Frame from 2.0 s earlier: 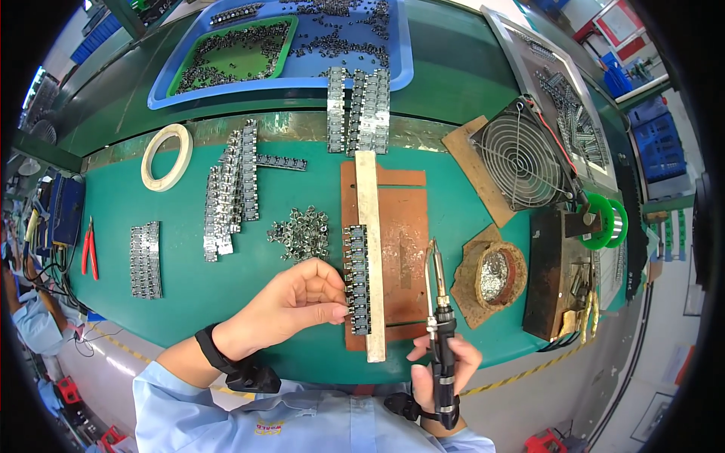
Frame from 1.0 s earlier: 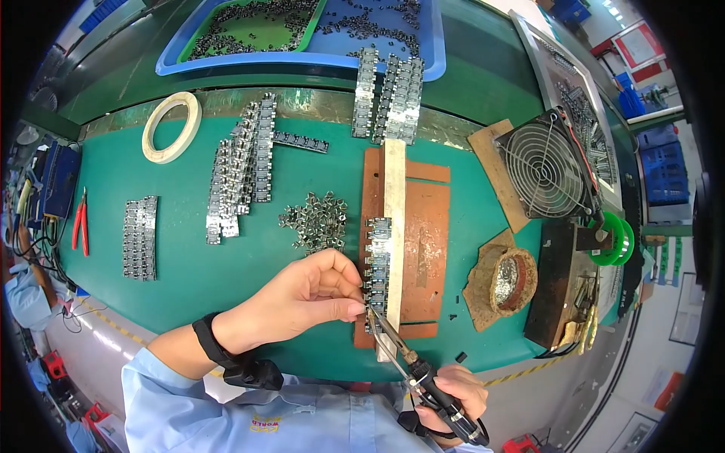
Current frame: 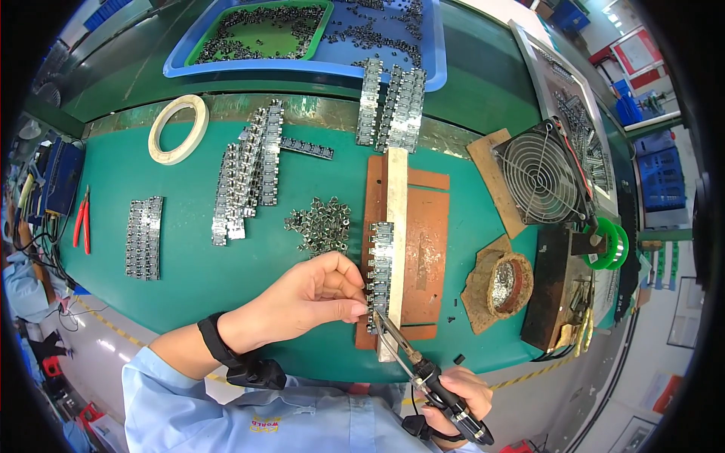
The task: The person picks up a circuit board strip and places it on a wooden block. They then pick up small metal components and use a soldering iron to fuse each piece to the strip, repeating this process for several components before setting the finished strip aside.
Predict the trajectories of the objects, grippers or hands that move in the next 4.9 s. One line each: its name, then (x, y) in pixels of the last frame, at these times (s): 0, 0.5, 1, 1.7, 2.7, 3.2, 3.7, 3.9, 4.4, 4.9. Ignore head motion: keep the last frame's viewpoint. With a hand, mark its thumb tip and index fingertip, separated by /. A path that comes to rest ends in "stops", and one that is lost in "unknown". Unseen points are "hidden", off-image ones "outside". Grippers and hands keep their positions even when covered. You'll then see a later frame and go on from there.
black soldering iron with solder feed tube: (431, 379) (428, 380) (460, 350) (454, 348) (451, 346) (452, 343) (451, 343) (451, 344) stops
small metal component: hidden hidden hidden (291, 224) (358, 314) (359, 318) (360, 322) (356, 330) (357, 316) (362, 321)
left hand: (360, 310)/(360, 290) (361, 310)/(359, 291) (364, 310)/(362, 291) (284, 230)/(279, 225) (349, 315)/(354, 310) (353, 321)/(355, 307) (345, 326)/(351, 315) (349, 334)/(356, 323) (347, 317)/(345, 310) (356, 321)/(353, 312)
right hand: (412, 404)/(439, 375) (412, 407)/(437, 379) (434, 383)/(467, 352) (431, 376)/(463, 347) (429, 366)/(457, 346) (426, 371)/(459, 344) (428, 367)/(459, 343) (427, 368)/(459, 344) (422, 371)/(455, 345) (422, 372)/(454, 347)

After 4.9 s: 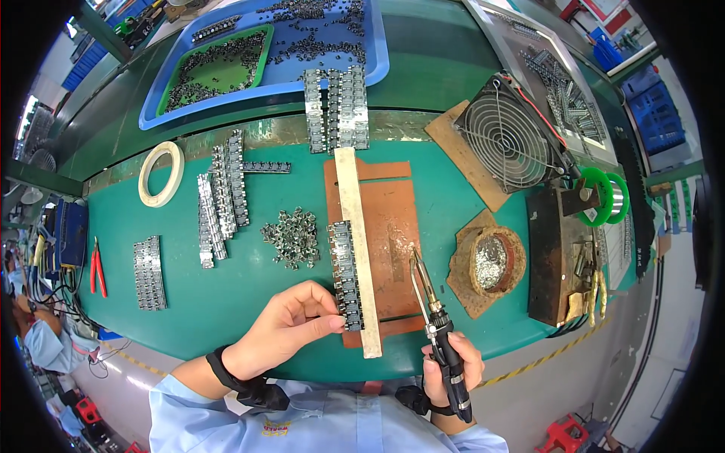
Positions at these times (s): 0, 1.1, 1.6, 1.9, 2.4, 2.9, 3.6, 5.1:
black soldering iron with solder feed tube: (439, 333) (423, 381) (419, 379) (420, 378) (419, 379) (432, 374) (460, 334) (454, 335)
left hand: (337, 321)/(335, 313) (340, 318)/(340, 316) (339, 317)/(341, 316) (341, 318)/(343, 316) (340, 316)/(343, 316) (339, 317)/(341, 316) (279, 273)/(276, 267) (326, 315)/(330, 310)
right hand: (419, 365)/(449, 336) (411, 407)/(433, 380) (409, 404)/(428, 377) (411, 403)/(428, 377) (413, 406)/(427, 380) (420, 404)/(443, 377) (437, 364)/(470, 334) (432, 362)/(461, 336)

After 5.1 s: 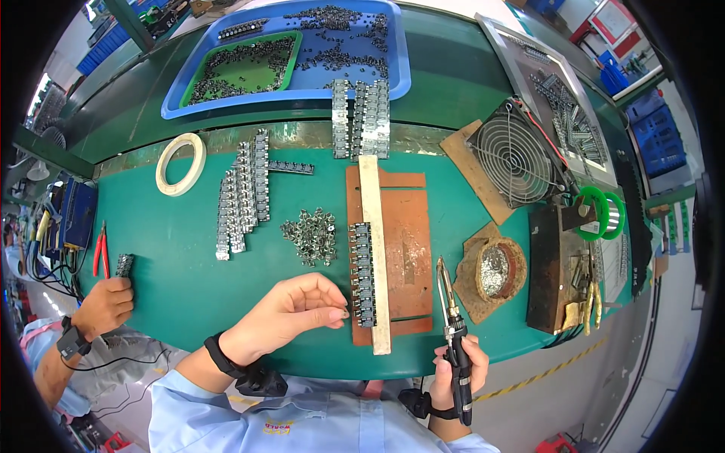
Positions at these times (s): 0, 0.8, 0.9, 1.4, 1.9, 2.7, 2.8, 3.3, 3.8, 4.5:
black soldering iron with solder feed tube: (457, 339) (455, 338) (455, 339) (455, 337) (460, 346) (422, 381) (421, 380) (425, 384) (424, 385) (460, 345)
small metal component: (346, 310) (356, 324) stops
left hand: (339, 311)/(342, 307) (350, 325)/(346, 319) stops
right hand: (435, 364)/(463, 340) (433, 366)/(461, 341) (433, 366)/(461, 341) (432, 365)/(460, 341) (440, 373)/(466, 350) (412, 409)/(431, 385) (411, 409)/(430, 385) (417, 411)/(435, 388) (416, 411)/(433, 386) (438, 364)/(469, 343)

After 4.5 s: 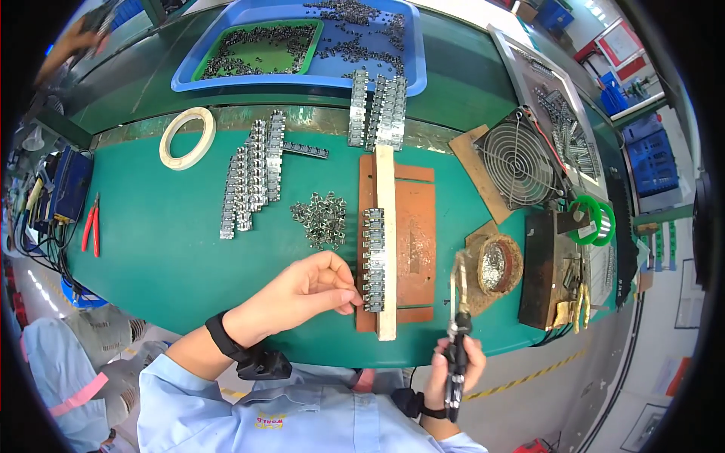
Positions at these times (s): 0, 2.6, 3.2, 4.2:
black soldering iron with solder feed tube: (458, 336) (488, 341) (444, 328) (441, 331)
left hand: (355, 298)/(354, 289) (361, 309)/(361, 317) (355, 296)/(360, 299) (374, 311)/(376, 299)
right hand: (436, 355)/(467, 335) (467, 356)/(493, 340) (421, 341)/(448, 327) (417, 339)/(446, 329)

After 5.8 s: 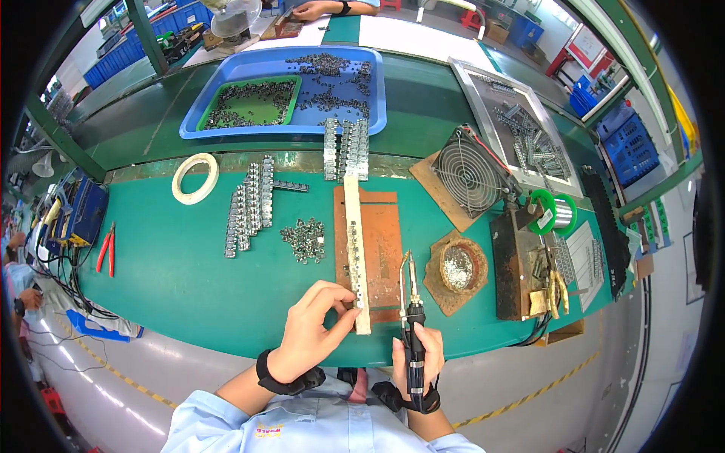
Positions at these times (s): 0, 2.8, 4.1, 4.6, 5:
black soldering iron with solder feed tube: (415, 328) (414, 327) (401, 318) (381, 308) (380, 309)
left hand: (354, 314)/(350, 299) (361, 299)/(358, 287) (346, 312)/(338, 304) (330, 276)/(328, 265) (342, 275)/(341, 281)
right hand: (396, 340)/(417, 326) (394, 336)/(417, 323) (374, 336)/(386, 323) (355, 324)/(366, 315) (358, 321)/(365, 315)

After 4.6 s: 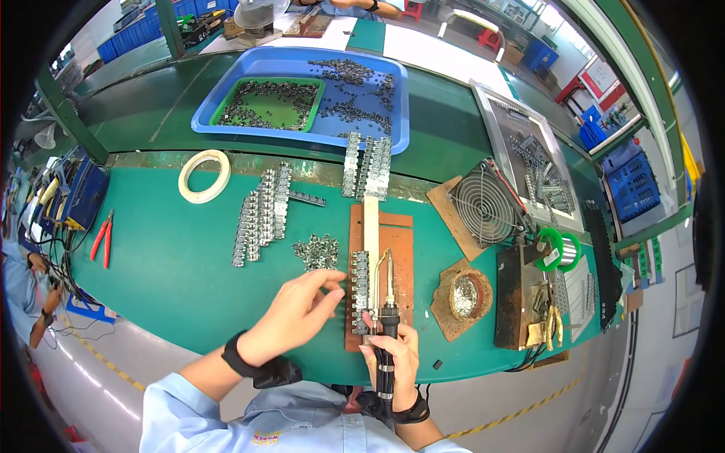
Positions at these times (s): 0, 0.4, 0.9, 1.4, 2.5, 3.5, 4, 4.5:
black soldering iron with solder feed tube: (387, 331) (387, 331) (437, 344) (427, 344) (429, 344) (417, 372) (408, 369) (408, 366)
left hand: (341, 296)/(338, 284) (352, 295)/(349, 300) (350, 307)/(350, 311) (351, 308)/(350, 314) (354, 304)/(353, 311) (350, 310)/(350, 317) (351, 309)/(350, 316) unknown
right hand: (360, 344)/(374, 338) (363, 341)/(372, 337) (407, 382)/(436, 351) (412, 356)/(429, 329) (412, 352)/(430, 328) (403, 395)/(425, 364) (397, 390)/(414, 361) (400, 392)/(417, 360)

